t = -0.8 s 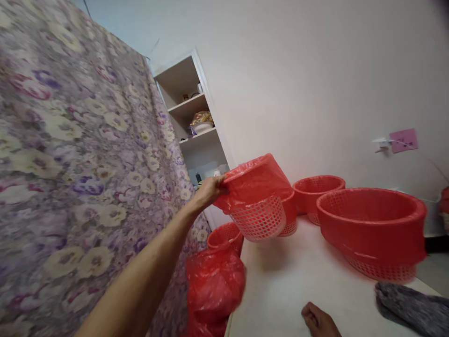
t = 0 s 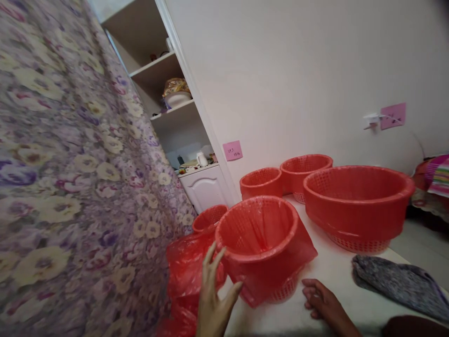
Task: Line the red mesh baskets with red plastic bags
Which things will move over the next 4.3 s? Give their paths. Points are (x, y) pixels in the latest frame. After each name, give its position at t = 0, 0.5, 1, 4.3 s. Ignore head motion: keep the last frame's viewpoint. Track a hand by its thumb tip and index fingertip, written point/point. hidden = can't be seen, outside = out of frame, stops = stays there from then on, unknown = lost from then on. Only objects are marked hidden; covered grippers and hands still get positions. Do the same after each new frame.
pinkish-red mesh basket: (265, 251) (263, 251) (277, 267) (261, 310)
red plastic bag: (263, 242) (266, 245) (287, 254) hidden
left hand: (235, 277)/(223, 252) (257, 285)/(251, 273) (267, 304)/(257, 281) unknown
right hand: (306, 292)/(303, 285) (307, 285)/(306, 273) (319, 294)/(319, 284) unknown

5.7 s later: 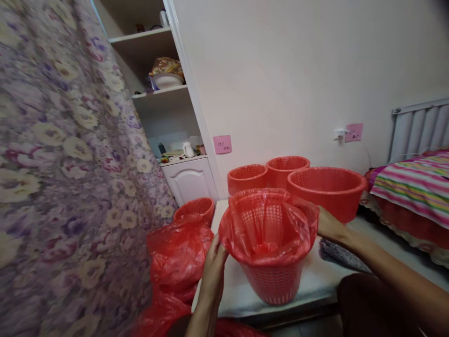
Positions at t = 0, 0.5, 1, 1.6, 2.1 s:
red plastic bag: (269, 229) (270, 229) (270, 228) (263, 221) (265, 220)
left hand: (227, 239)/(227, 224) (230, 242)/(230, 231) (231, 246)/(242, 233) (221, 236)/(224, 230) (241, 233)/(242, 239)
right hand: (294, 216)/(284, 200) (294, 224)/(282, 208) (305, 231)/(314, 249) (313, 207)/(313, 209) (292, 188)/(288, 191)

